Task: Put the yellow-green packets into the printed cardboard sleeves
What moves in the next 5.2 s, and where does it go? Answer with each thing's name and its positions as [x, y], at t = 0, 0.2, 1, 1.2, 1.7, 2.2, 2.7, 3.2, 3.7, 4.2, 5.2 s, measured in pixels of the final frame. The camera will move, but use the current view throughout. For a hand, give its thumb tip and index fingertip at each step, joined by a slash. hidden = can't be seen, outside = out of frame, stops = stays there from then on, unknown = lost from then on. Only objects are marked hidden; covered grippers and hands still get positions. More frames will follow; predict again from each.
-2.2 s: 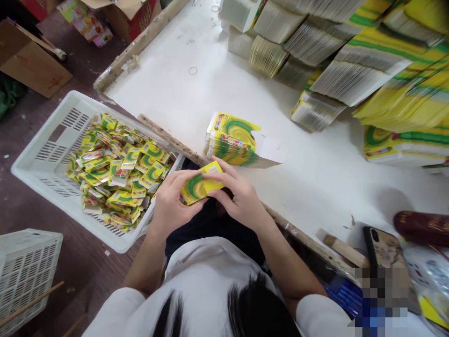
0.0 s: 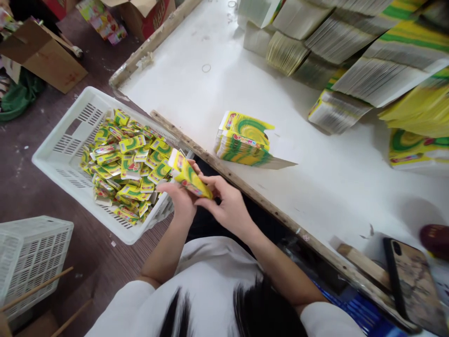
yellow-green printed cardboard sleeve: [189, 175] [198, 178] [228, 201] [224, 197] [214, 184] [214, 185] [135, 147] stops
yellow-green printed cardboard sleeve: [246, 128] [246, 128] [246, 128] [246, 128] [246, 128] [246, 128] [249, 127] [252, 129] [205, 181] [194, 182] [215, 194]
left hand: [155, 185]/[199, 163] [189, 170]/[193, 173] [228, 208]/[230, 181] [224, 205]/[224, 182] [213, 193]/[209, 173] [218, 193]/[211, 172] [176, 177]/[156, 159] [224, 190]/[221, 172] [201, 184]/[210, 161] [183, 177]/[202, 157] [227, 205]/[220, 174]
right hand: [193, 203]/[194, 181] [212, 189]/[202, 183] [224, 189]/[216, 163] [225, 197]/[221, 157] [221, 192]/[212, 176] [221, 191]/[212, 181] [258, 144]/[262, 133] [258, 150]/[277, 134] [210, 191]/[223, 183] [205, 212]/[212, 179] [226, 198]/[241, 165]

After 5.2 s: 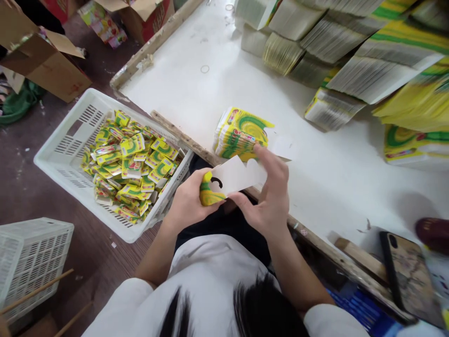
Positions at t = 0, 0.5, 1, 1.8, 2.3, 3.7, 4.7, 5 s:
yellow-green printed cardboard sleeve: [213, 188] [220, 192] [209, 182] [164, 162] [132, 144] stops
yellow-green printed cardboard sleeve: [247, 125] [247, 125] [247, 125] [247, 125] [246, 127] [211, 175] [219, 194] [215, 182]
left hand: [226, 201]/[218, 171] [226, 203]/[222, 177] [209, 191]/[205, 172] [178, 176]/[158, 157] [222, 192]/[215, 169] [195, 176]/[193, 163] [224, 198]/[219, 171] [215, 193]/[209, 173]
right hand: [224, 193]/[238, 159] [215, 201]/[213, 162] [220, 192]/[208, 187] [241, 162]/[255, 133] [253, 157]/[262, 133] [231, 185]/[221, 180] [219, 197]/[214, 168] [224, 193]/[214, 178]

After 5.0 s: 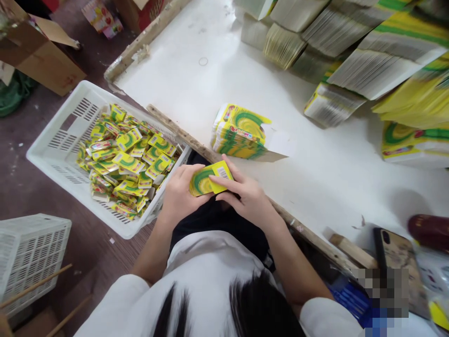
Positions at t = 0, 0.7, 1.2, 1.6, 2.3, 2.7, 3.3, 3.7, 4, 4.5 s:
yellow-green printed cardboard sleeve: [211, 179] [124, 150] [117, 152] stops
yellow-green printed cardboard sleeve: [244, 122] [244, 122] [206, 166] [195, 171] [194, 183] [217, 169] [217, 195] [216, 186] [209, 181] [149, 161]
left hand: [211, 189]/[205, 169] [155, 169]/[119, 149] [198, 164]/[210, 150] [187, 163]/[199, 160] [200, 174]/[187, 168] [192, 192]/[174, 145] [224, 201]/[221, 182] [216, 192]/[208, 167] [211, 191]/[208, 170] [167, 173]/[138, 152]
right hand: [220, 190]/[210, 174] [255, 144]/[266, 121] [228, 177]/[221, 157] [207, 195]/[212, 156] [201, 196]/[194, 186] [235, 178]/[217, 175] [214, 188]/[215, 154] [224, 184]/[203, 172] [220, 189]/[206, 178] [244, 151]/[257, 123]

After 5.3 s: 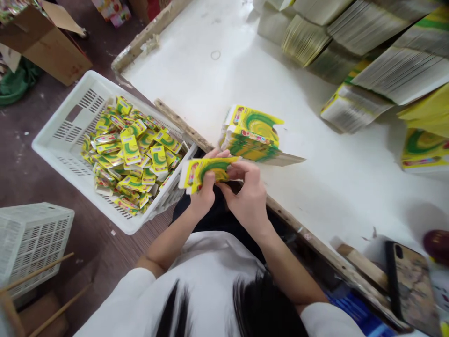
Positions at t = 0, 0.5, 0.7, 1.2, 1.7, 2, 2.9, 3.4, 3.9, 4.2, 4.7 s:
yellow-green printed cardboard sleeve: [209, 172] [198, 176] [199, 178] [196, 183] [195, 175] [211, 177] [229, 198] [224, 181] [223, 185] [209, 184] [174, 168]
left hand: [210, 168]/[218, 149] [197, 172]/[205, 160] [196, 174]/[205, 163] [185, 175]/[205, 169] [172, 179]/[195, 163] [179, 168]/[185, 160] [242, 214]/[234, 178] [225, 197]/[216, 171] [226, 200]/[220, 174] [209, 199]/[203, 171] [170, 176]/[159, 160]
right hand: [224, 180]/[229, 166] [222, 180]/[233, 160] [220, 185]/[235, 153] [222, 228]/[217, 159] [202, 194]/[200, 175] [230, 189]/[218, 185] [230, 181]/[220, 156] [235, 184]/[222, 169] [230, 192]/[217, 187] [225, 189]/[225, 159] [259, 139]/[264, 125]

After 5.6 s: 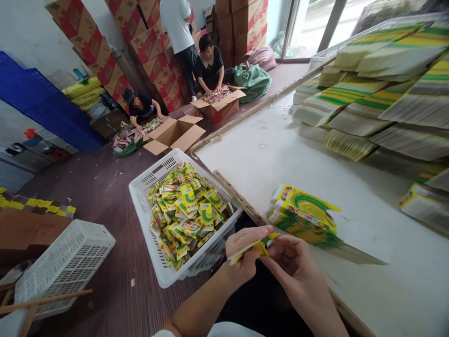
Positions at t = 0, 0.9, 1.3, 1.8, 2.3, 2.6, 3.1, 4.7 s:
yellow-green printed cardboard sleeve: [253, 247] [243, 242] [245, 241] [261, 249] [273, 253] [287, 271] [269, 258] [195, 196]
left hand: [256, 247]/[268, 232] [236, 228]/[251, 234] [244, 237]/[244, 229] [253, 232]/[257, 235] [282, 274]/[273, 235] [292, 286]/[289, 245] [280, 279]/[267, 236] [257, 254]/[249, 225]
right hand: [263, 252]/[272, 244] [251, 274]/[262, 231] [248, 264]/[245, 245] [273, 256]/[264, 253] [284, 265]/[275, 249] [286, 255]/[271, 227] [276, 268]/[254, 242] [322, 224]/[335, 215]

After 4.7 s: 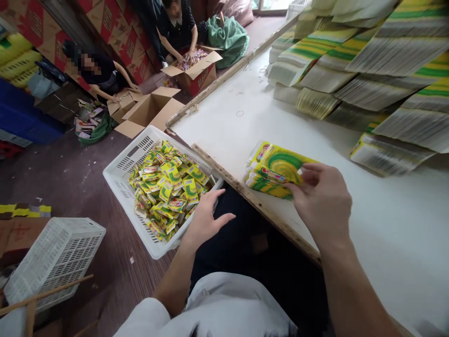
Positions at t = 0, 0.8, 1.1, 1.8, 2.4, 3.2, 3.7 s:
yellow-green printed cardboard sleeve: [282, 165] [229, 203] [224, 205] [234, 205] [250, 219] [248, 208] [245, 209]
left hand: [235, 215]/[228, 192] [221, 205]/[232, 191] [214, 197]/[227, 195] [221, 194]/[224, 193] [263, 238]/[254, 202] [247, 223]/[240, 200] [246, 219]/[242, 200]
right hand: [289, 179]/[300, 169] [240, 216]/[251, 199] [228, 231]/[239, 193] [246, 216]/[240, 214] [267, 218]/[288, 185] [262, 212]/[249, 199] [250, 221]/[251, 227]

